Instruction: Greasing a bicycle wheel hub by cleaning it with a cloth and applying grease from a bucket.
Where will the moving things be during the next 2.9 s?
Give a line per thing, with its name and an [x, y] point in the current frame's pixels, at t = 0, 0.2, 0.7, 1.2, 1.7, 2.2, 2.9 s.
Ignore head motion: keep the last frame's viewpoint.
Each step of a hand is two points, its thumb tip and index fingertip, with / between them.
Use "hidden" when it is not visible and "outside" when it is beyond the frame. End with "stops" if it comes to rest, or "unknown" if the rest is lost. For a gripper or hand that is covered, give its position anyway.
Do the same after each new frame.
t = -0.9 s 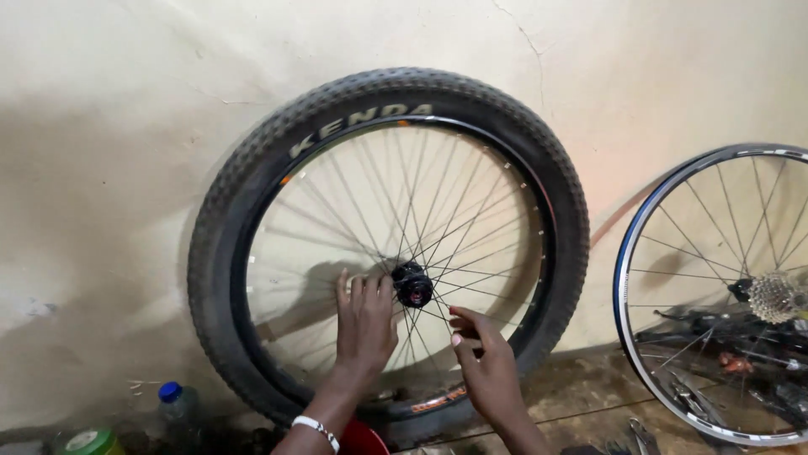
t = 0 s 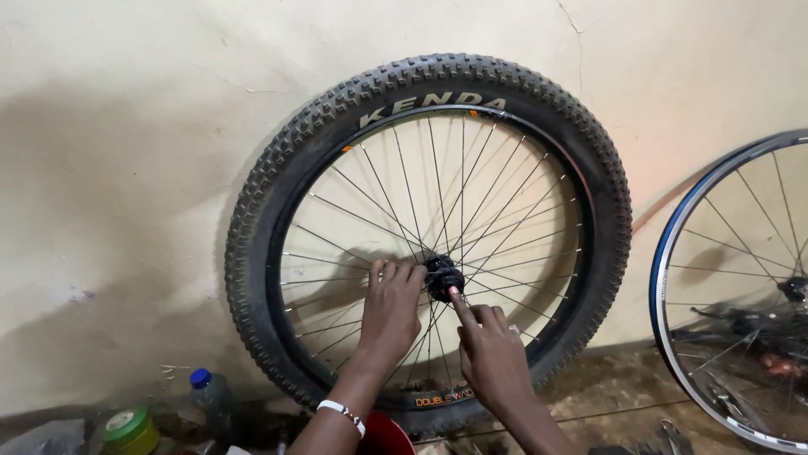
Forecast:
Kenda bicycle wheel with knobby tire: [429, 248] [429, 245] [429, 246] [429, 245] [432, 248] [435, 248] [443, 258]
left hand: [402, 298]/[420, 273] [404, 302]/[421, 271] [404, 304]/[420, 275] [407, 306]/[419, 274] [408, 307]/[422, 279] [407, 307]/[423, 278] [390, 303]/[392, 280]
right hand: [463, 335]/[457, 288] [467, 334]/[457, 286] [455, 335]/[447, 317] [454, 330]/[453, 295] [445, 322]/[446, 297] [453, 331]/[447, 307] [457, 399]/[440, 380]

